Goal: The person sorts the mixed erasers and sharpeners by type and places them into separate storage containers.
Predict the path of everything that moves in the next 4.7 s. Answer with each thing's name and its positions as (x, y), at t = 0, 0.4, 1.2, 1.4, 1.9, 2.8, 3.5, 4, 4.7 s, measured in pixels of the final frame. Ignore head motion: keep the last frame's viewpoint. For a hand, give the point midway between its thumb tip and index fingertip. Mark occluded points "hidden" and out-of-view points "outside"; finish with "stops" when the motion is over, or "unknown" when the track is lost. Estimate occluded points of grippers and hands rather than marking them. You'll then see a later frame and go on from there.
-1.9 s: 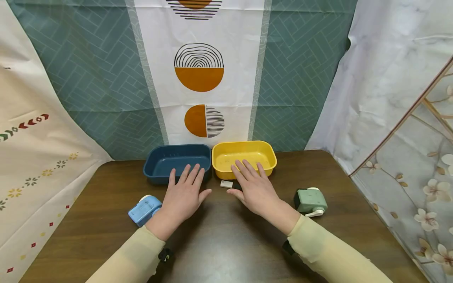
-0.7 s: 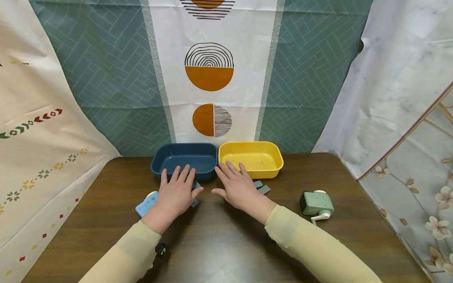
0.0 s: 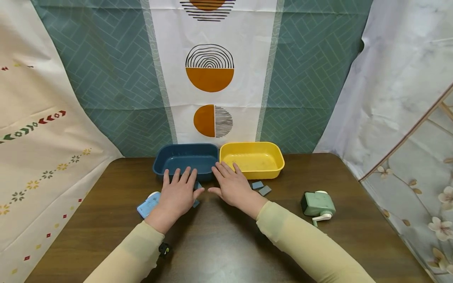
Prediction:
blue hand-crank pencil sharpener: (148, 205) (148, 205) (148, 205) (148, 205) (148, 205) (148, 205) (148, 205) (148, 205) (164, 210)
left hand: (197, 180) (199, 180) (211, 180) (209, 181) (191, 182) (166, 198) (154, 205) (150, 208) (149, 207)
right hand: (208, 179) (211, 179) (221, 179) stops

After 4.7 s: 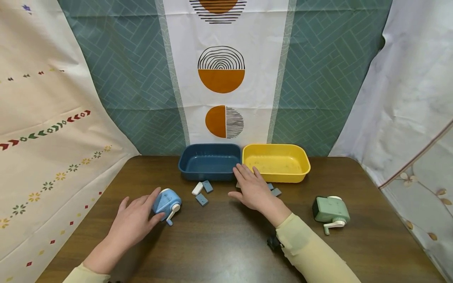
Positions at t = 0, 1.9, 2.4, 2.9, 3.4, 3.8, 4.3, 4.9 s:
blue hand-crank pencil sharpener: (166, 203) (175, 196) (179, 185) (186, 174) (191, 165) (196, 159) (200, 154) (199, 158)
left hand: (160, 203) (163, 195) (167, 185) (174, 174) (179, 166) (184, 158) (189, 153) (191, 157)

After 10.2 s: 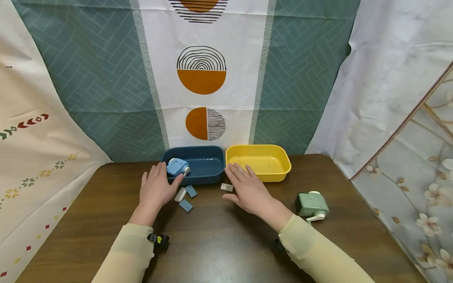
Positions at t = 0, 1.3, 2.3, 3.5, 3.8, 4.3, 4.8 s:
green hand-crank pencil sharpener: (312, 204) (312, 204) (312, 204) (309, 204) (309, 204) (301, 199) (285, 190)
right hand: (222, 183) (276, 195) (303, 198) (308, 203) (308, 204) (301, 199) (285, 190)

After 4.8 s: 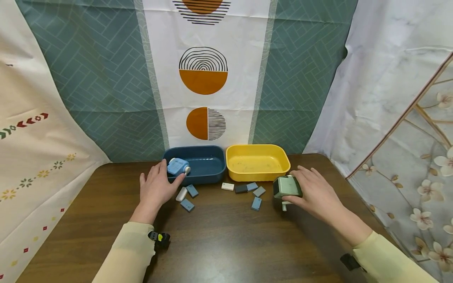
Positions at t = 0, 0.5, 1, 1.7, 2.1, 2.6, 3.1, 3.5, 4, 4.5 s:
green hand-crank pencil sharpener: (287, 187) (263, 180) (242, 172) (225, 157) (216, 154) (206, 152) (203, 150) (201, 152) (202, 155) (203, 158)
right hand: (286, 188) (263, 181) (242, 172) (222, 159) (213, 156) (204, 153) (201, 151) (199, 153) (201, 155) (202, 159)

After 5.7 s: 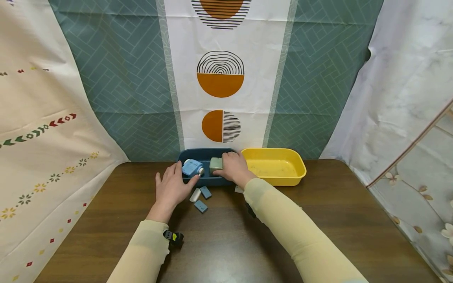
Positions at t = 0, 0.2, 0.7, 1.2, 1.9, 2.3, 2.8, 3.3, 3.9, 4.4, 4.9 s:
right hand: (216, 165) (217, 166) (217, 166) (216, 162) (223, 162) (230, 165) (244, 170) (261, 175) (280, 178) (290, 181) (295, 183)

